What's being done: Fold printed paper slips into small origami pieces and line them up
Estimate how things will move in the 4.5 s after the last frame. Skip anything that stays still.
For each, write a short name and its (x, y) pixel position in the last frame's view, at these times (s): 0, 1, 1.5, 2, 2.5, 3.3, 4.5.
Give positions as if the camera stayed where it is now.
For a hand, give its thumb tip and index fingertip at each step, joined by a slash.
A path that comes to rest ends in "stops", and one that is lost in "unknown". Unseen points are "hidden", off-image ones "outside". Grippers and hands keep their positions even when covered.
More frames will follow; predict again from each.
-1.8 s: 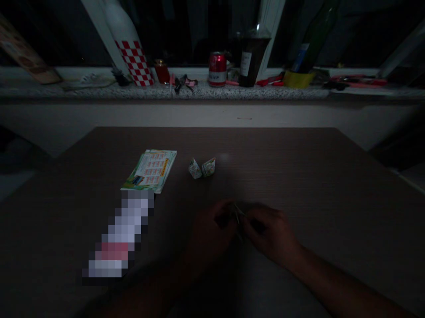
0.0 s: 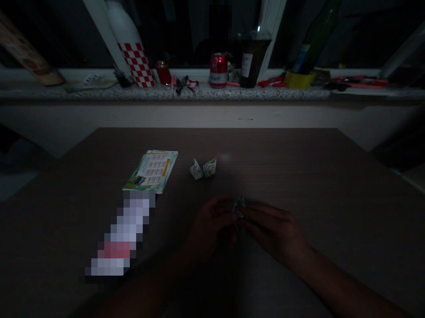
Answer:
small folded paper origami piece: (239, 208) (223, 171) stops
green and white printed paper slip: (153, 170) (153, 170) (153, 170) (153, 170) (153, 170) (174, 170) (239, 217)
left hand: (242, 215)/(234, 201) (222, 210)/(221, 196) (195, 206)/(194, 195) (132, 184)/(142, 179) (131, 193)/(146, 189) (122, 176)/(128, 162) (223, 239)/(231, 217)
right hand: (244, 222)/(235, 214) (224, 172)/(227, 180) (224, 166)/(223, 170) (172, 185)/(175, 187) (162, 189)/(161, 190) (184, 168)/(190, 174) (261, 206)/(261, 219)

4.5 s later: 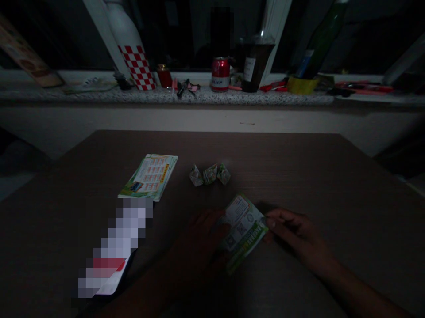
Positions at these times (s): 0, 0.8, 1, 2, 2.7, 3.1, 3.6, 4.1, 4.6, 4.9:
green and white printed paper slip: (242, 230) (242, 240) (243, 239) (241, 241) (244, 245) stops
left hand: (225, 253)/(233, 229) (226, 252)/(244, 235) (230, 251)/(244, 235) (219, 250)/(230, 226) (220, 247)/(229, 222) (222, 244)/(230, 220) (223, 244)/(230, 221) (224, 235)/(227, 212) stops
right hand: (266, 219)/(265, 233) (257, 239)/(253, 232) (252, 241)/(249, 233) (251, 240)/(248, 239) (246, 244)/(242, 241) stops

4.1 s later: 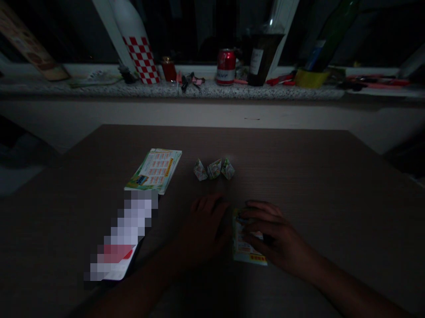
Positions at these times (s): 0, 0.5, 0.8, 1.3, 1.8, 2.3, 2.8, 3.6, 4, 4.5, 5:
left hand: (228, 228)/(231, 206) (228, 225)/(232, 205) (228, 225)/(232, 205) (229, 226)/(232, 205) (228, 226)/(231, 206) (228, 226)/(232, 205) (229, 226)/(232, 206) (228, 226)/(231, 206) (228, 226)/(232, 206) (240, 236)/(244, 237) (239, 238)/(246, 238)
right hand: (247, 237)/(243, 235) (247, 238)/(243, 236) (247, 237)/(243, 235) (247, 237)/(243, 236) (247, 237)/(243, 236) (247, 237)/(243, 234) (247, 237)/(243, 235) (247, 236)/(243, 235) (246, 237)/(242, 236) (246, 237)/(242, 238) (255, 234)/(253, 238)

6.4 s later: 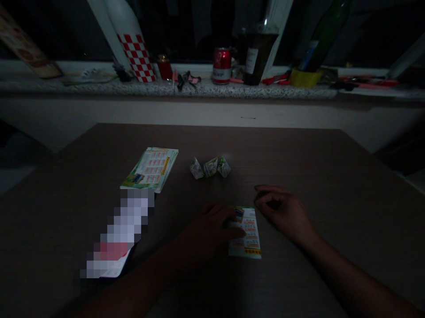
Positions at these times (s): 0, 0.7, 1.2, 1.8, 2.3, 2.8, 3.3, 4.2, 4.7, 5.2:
green and white printed paper slip: (244, 232) (243, 226) (242, 225) (231, 213) (230, 211) (233, 215) (230, 211) (224, 200) (230, 201) (234, 208)
left hand: (230, 237)/(246, 234) (228, 231)/(243, 227) (226, 230)/(244, 226) (217, 216)/(233, 215) (220, 220)/(235, 213) (223, 222)/(236, 219) (229, 234)/(231, 215) (224, 214)/(227, 213) (227, 216)/(230, 212) (232, 219)/(235, 220)
right hand: (259, 202)/(258, 207) (253, 215)/(251, 209) (261, 248)/(251, 208) (247, 226)/(245, 192) (239, 222)/(237, 189) (243, 194)/(244, 196) (245, 203)/(240, 199) (242, 209)/(238, 208) (242, 213)/(239, 213) (240, 218)/(237, 219)

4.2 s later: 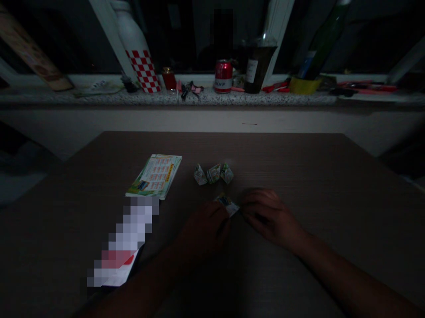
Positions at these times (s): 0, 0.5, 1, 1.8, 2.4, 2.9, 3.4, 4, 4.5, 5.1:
green and white printed paper slip: (228, 207) (235, 208) (239, 215) (241, 218) (242, 215) (240, 212) (241, 216) (241, 220) stops
left hand: (229, 221)/(231, 220) (231, 223)/(235, 219) (236, 227)/(239, 227) (238, 228)/(241, 229) (232, 222)/(236, 223) (228, 219)/(231, 218) (234, 225)/(239, 223) (237, 232)/(239, 230) (230, 227)/(235, 226) (230, 227)/(235, 225)
right hand: (246, 215)/(243, 214) (246, 219)/(243, 220) (245, 225)/(241, 226) (246, 228)/(246, 229) (256, 218)/(256, 222) (268, 215)/(269, 216) (250, 225)/(249, 227) (245, 233)/(244, 234) (250, 229)/(250, 232) (253, 227)/(252, 231)

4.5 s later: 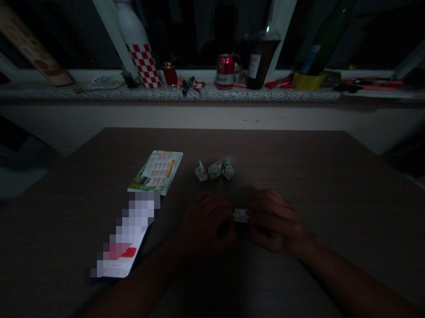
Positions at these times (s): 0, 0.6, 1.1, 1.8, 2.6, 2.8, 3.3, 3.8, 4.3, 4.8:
green and white printed paper slip: (241, 216) (241, 215) (242, 216) (249, 210) (243, 232) (247, 241) (243, 227) (248, 237) stops
left hand: (231, 222)/(235, 221) (230, 222)/(235, 219) (228, 221)/(232, 221) (226, 215)/(226, 196) (229, 208)/(228, 210) (233, 214)/(234, 218) (233, 222)/(234, 226) (244, 233)/(246, 228) (246, 237)/(247, 236) (245, 234)/(247, 237)
right hand: (250, 224)/(250, 226) (253, 222)/(252, 225) (254, 223)/(256, 228) (265, 213)/(266, 216) (254, 241)/(245, 222) (249, 253)/(241, 240) (250, 244)/(250, 239) (246, 246)/(255, 250) (245, 251)/(264, 256) (246, 248)/(263, 256)

